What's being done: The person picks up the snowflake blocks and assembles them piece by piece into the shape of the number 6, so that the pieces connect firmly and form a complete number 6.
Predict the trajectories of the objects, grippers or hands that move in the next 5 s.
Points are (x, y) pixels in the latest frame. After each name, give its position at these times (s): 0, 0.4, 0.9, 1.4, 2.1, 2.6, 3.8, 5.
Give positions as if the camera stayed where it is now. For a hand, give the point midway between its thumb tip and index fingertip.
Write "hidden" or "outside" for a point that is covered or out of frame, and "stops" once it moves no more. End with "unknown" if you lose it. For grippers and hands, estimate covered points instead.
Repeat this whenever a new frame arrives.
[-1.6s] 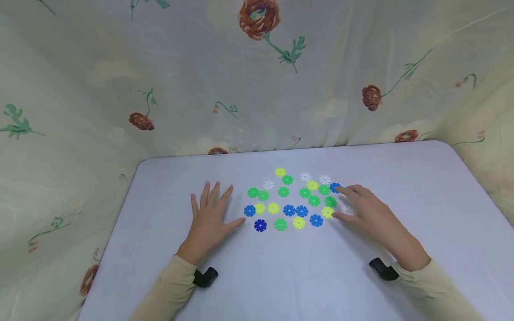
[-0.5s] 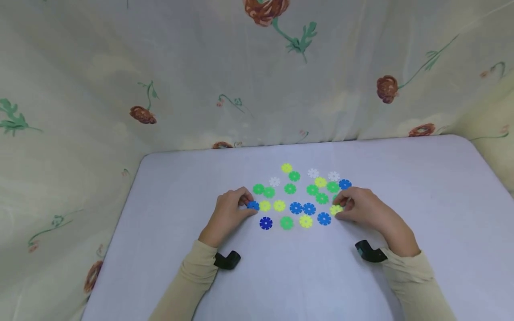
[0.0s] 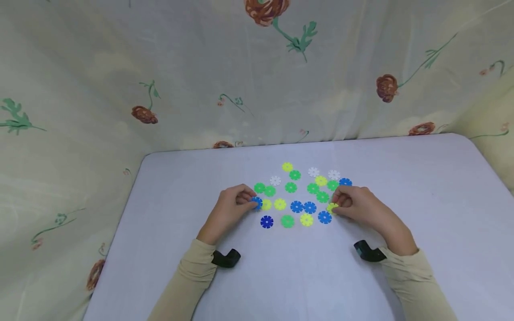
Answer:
blue snowflake block: (257, 202) (269, 204) (277, 207) (278, 207) (279, 206) (278, 206) (277, 209) (279, 203)
yellow snowflake block: (333, 207) (314, 204) (296, 207) (292, 207) (291, 206) (290, 205) (288, 210) (290, 205)
left hand: (262, 199) (274, 200) (280, 202) stops
right hand: (333, 205) (318, 202) (302, 206) (299, 207) (297, 207) (296, 207) (293, 211) (299, 205)

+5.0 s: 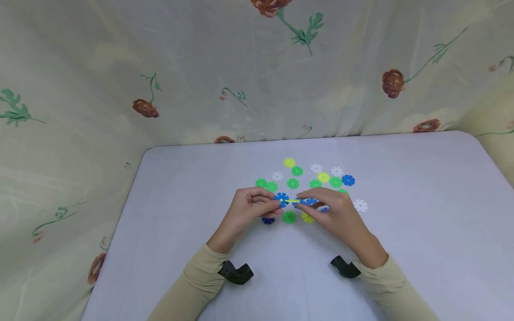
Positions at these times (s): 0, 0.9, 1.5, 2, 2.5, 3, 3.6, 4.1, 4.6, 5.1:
white snowflake block: (361, 205) (360, 204) (360, 204) (341, 202) (319, 200) (310, 202) (307, 204) (306, 204) (304, 208) (303, 213)
right hand: (302, 201) (349, 199) (358, 203) (341, 200) (322, 196) (313, 198) (310, 198) (311, 199) (309, 202) (307, 207)

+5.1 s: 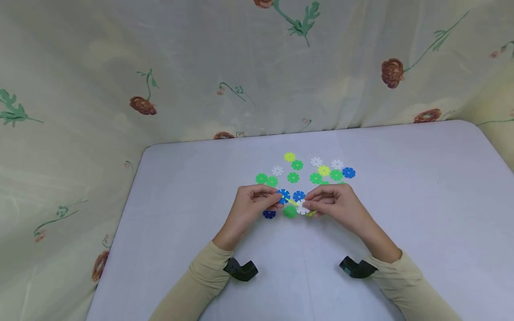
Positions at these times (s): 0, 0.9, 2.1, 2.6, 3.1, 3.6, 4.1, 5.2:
blue snowflake block: (284, 196) (281, 195) (281, 182) (274, 178) (272, 176) (270, 176) stops
yellow snowflake block: (293, 202) (290, 201) (286, 192) (280, 187) (278, 186) (277, 185) stops
white snowflake block: (303, 207) (299, 205) (293, 201) (286, 194) (285, 194) (283, 193) stops
green snowflake block: (290, 211) (290, 211) (290, 211) (290, 211) (290, 211) (292, 212) (291, 207) (292, 194)
right hand: (307, 201) (304, 198) (301, 196) (295, 203) (291, 208) (295, 210) (297, 203) (300, 195)

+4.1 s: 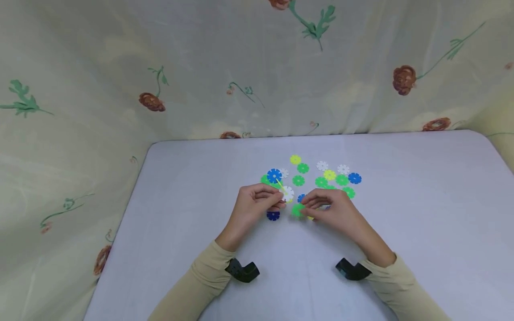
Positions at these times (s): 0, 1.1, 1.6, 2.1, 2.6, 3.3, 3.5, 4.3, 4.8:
green snowflake block: (298, 210) (300, 197) stops
right hand: (303, 206) (306, 198) (304, 202) (302, 203) (303, 201) (303, 201) (307, 198) (318, 199) (319, 199)

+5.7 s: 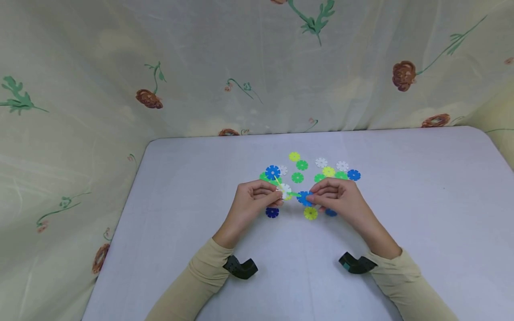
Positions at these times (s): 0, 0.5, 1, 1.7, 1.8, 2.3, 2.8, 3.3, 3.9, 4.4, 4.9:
blue snowflake block: (272, 172) (272, 173) (274, 174) (272, 175) (272, 175) (275, 167) (282, 164) (283, 162) (279, 158) stops
yellow snowflake block: (279, 182) (279, 182) (279, 183) (278, 184) (278, 184) (277, 178) (282, 175) (283, 173) (278, 169) stops
white snowflake block: (284, 191) (284, 191) (285, 192) (284, 192) (284, 192) (280, 188) (281, 185) (281, 182) (276, 179) stops
green snowflake block: (293, 193) (294, 194) (295, 196) (292, 196) (293, 197) (288, 194) (288, 193) (287, 191) (282, 189) stops
blue snowflake block: (305, 199) (306, 196) (305, 198) (303, 199) (303, 198) (297, 200) (294, 201) (293, 200) (289, 196) stops
left hand: (284, 191) (285, 192) (286, 192) (285, 193) (286, 193) (282, 186) (281, 183) (292, 199) (288, 195) stops
right hand: (312, 194) (313, 192) (310, 193) (308, 194) (308, 194) (304, 195) (302, 199) (301, 198) (315, 197) (327, 202) (329, 207)

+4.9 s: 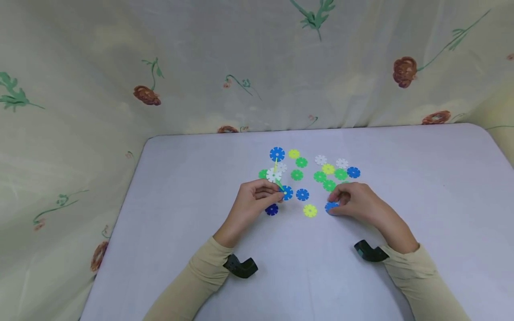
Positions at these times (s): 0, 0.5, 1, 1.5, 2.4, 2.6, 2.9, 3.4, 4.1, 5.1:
blue snowflake block: (332, 206) (320, 204) (308, 195) (302, 197) (298, 200) (298, 200) (298, 202) (299, 200) (299, 196) (296, 196)
right hand: (329, 204) (323, 203) (312, 197) (309, 199) (306, 204) (305, 204) (305, 205) (306, 202) (305, 201) (312, 209)

